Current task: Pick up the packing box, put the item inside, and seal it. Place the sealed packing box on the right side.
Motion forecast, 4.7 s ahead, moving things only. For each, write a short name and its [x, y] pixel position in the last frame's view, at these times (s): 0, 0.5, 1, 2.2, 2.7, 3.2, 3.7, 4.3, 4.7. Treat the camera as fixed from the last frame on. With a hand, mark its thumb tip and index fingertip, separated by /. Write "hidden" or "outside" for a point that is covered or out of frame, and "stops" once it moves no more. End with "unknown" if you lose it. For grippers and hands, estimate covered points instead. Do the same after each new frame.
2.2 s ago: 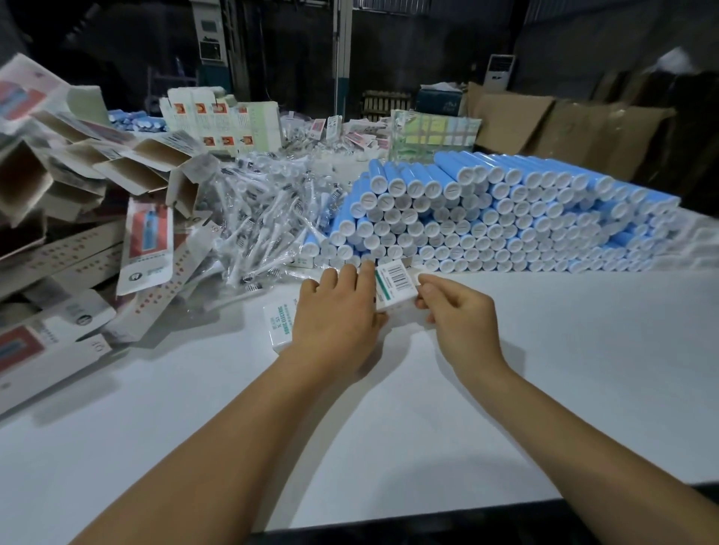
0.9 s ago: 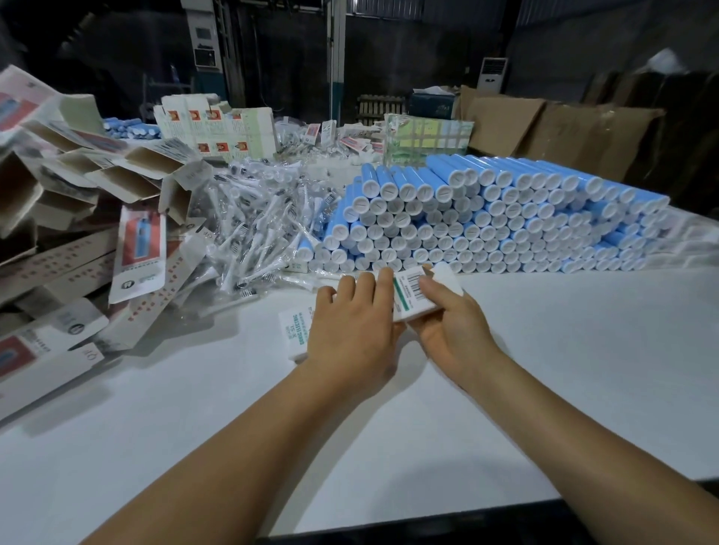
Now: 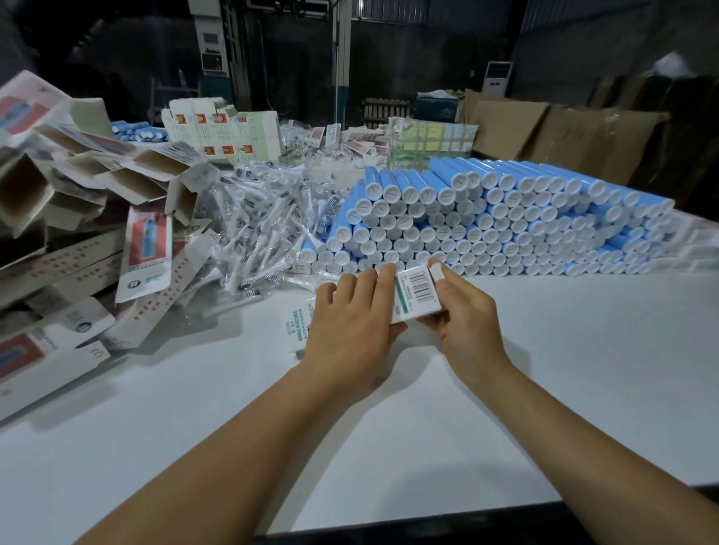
white and pink toothbrush box: [363, 310] [364, 309] [357, 311] [368, 279] outside outside hidden hidden hidden
left hand: [395, 326]/[374, 271] [403, 315]/[385, 258] [398, 314]/[374, 257] [364, 316]/[375, 286] unknown
right hand: [436, 283]/[427, 260] [428, 295]/[426, 260] [424, 290]/[414, 271] [389, 315]/[388, 269] outside outside [422, 330]/[409, 329] [429, 342]/[410, 343] unknown

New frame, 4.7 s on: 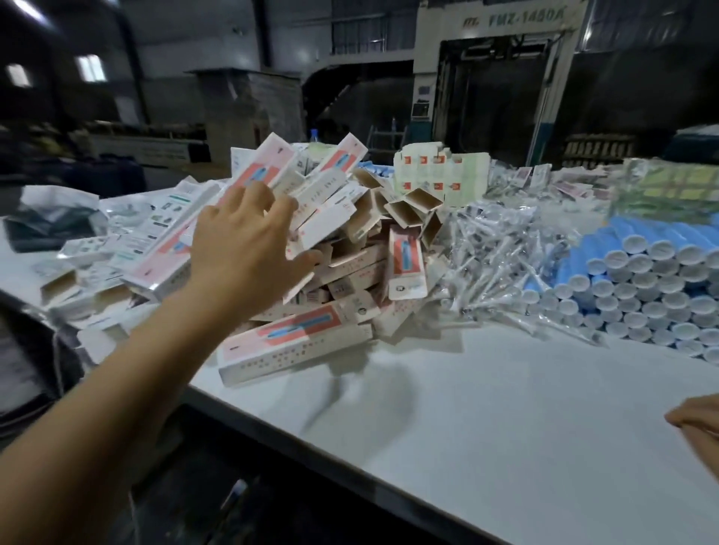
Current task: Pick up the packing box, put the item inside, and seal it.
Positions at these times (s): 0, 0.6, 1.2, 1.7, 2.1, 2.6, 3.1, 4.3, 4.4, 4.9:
white and pink toothbrush box: [301, 238] [404, 242] [524, 247] [630, 417] [606, 403] [609, 405] [606, 395] [575, 386] stops
blue electric toothbrush handle: hidden hidden hidden hidden hidden [627, 233] [718, 214] hidden hidden hidden

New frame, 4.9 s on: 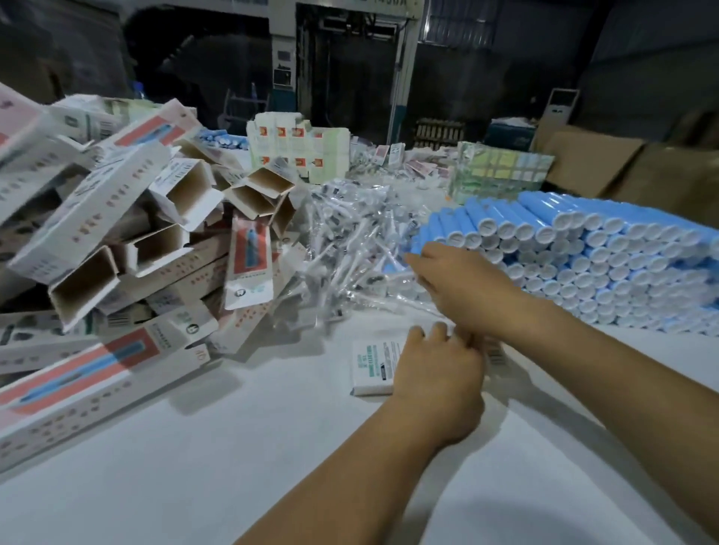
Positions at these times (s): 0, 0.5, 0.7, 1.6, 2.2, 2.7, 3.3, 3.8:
white and pink toothbrush box: [425, 364] [468, 371] [474, 373] [470, 375] [453, 372] [451, 360] [450, 354] [462, 362]
wrapped white brush head: [433, 298] [561, 363] [538, 356] hidden hidden hidden hidden hidden
left hand: [465, 376]/[469, 334] [490, 377]/[493, 311] [494, 390]/[499, 320] [504, 376]/[505, 308] [485, 362]/[482, 294] [482, 349]/[471, 287] [480, 360]/[475, 293] [478, 374]/[480, 310]
right hand: [420, 271]/[401, 256] [586, 364]/[581, 361] [537, 355]/[523, 335] [532, 380]/[541, 337] [505, 338]/[497, 330] [493, 306]/[482, 293] [510, 324]/[495, 294] [515, 328]/[510, 296]

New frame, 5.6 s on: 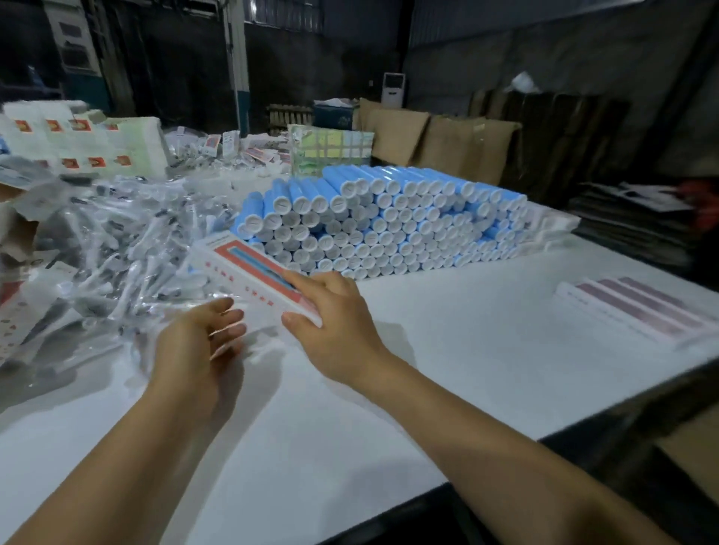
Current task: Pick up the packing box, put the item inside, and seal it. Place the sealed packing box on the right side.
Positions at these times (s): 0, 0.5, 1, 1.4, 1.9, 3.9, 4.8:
white and pink toothbrush box: [261, 279] [382, 287] [486, 294] [559, 299] stops
white and pink toothbrush box: hidden hidden hidden hidden hidden outside [242, 296]

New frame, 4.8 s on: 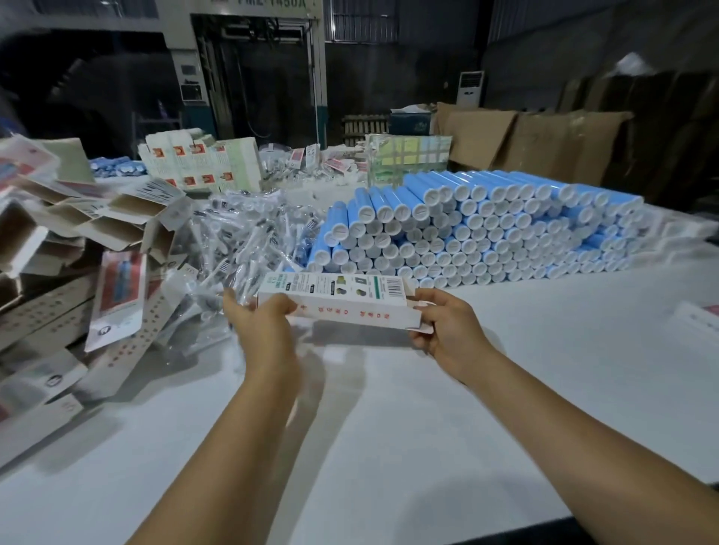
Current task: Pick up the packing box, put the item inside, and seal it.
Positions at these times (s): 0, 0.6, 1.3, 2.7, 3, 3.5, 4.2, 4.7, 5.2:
white and pink toothbrush box: [337, 300] [312, 335] [310, 348] [311, 348] [318, 351] [339, 381] [331, 377] [318, 357] [311, 346]
blue electric toothbrush handle: hidden hidden [346, 205] [400, 320] hidden hidden hidden hidden hidden
wrapped white brush head: hidden hidden hidden hidden hidden hidden [344, 269] [413, 314] hidden
left hand: [289, 308]/[247, 281] [367, 343]/[346, 299] [364, 381]/[335, 341] [377, 346]/[338, 305] [378, 365]/[341, 323] [391, 373]/[364, 340] [389, 368]/[359, 338] [382, 358]/[345, 324] [372, 342]/[330, 313]
right hand: [412, 321]/[406, 300] [418, 298]/[407, 290] [348, 201]/[348, 197] [441, 296]/[438, 302] [453, 293]/[432, 312] [331, 262]/[326, 280] [343, 251]/[347, 231] [428, 300]/[438, 298] [443, 296]/[423, 293]

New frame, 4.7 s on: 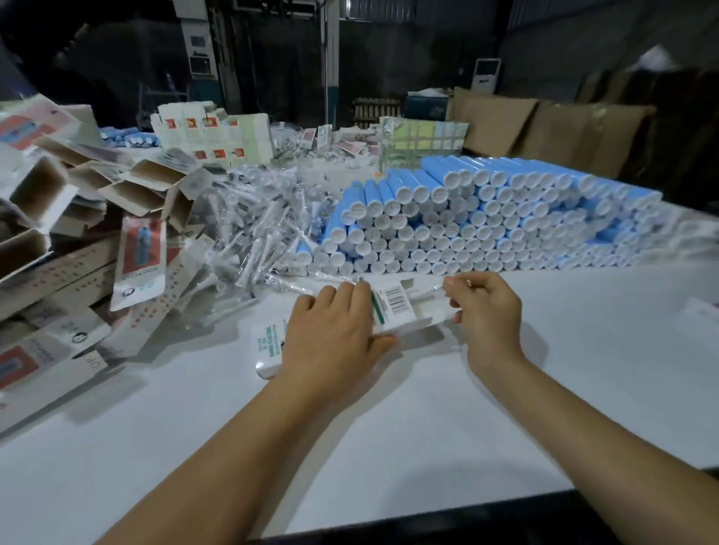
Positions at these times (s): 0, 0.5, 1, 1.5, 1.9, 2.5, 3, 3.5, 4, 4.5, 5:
white and pink toothbrush box: [337, 328] [331, 316] [328, 317] [341, 325] [343, 326] [354, 323] [353, 327] [356, 323] [362, 327] [352, 326] [351, 321]
left hand: [397, 334]/[361, 299] [388, 318]/[347, 288] [383, 322]/[343, 285] [392, 336]/[358, 298] [398, 334]/[362, 296] [413, 325]/[369, 290] [412, 332]/[375, 283] [412, 327]/[375, 281] [417, 328]/[380, 281] [408, 326]/[369, 276] [418, 315]/[367, 270]
right hand: [443, 281]/[455, 279] [461, 276]/[442, 272] [406, 311]/[406, 276] [400, 303]/[401, 269] [408, 302]/[401, 296] [419, 286]/[397, 283] [409, 293]/[403, 281] [427, 293]/[413, 272] [427, 289]/[406, 272] [414, 300]/[412, 277] [408, 299]/[410, 265]

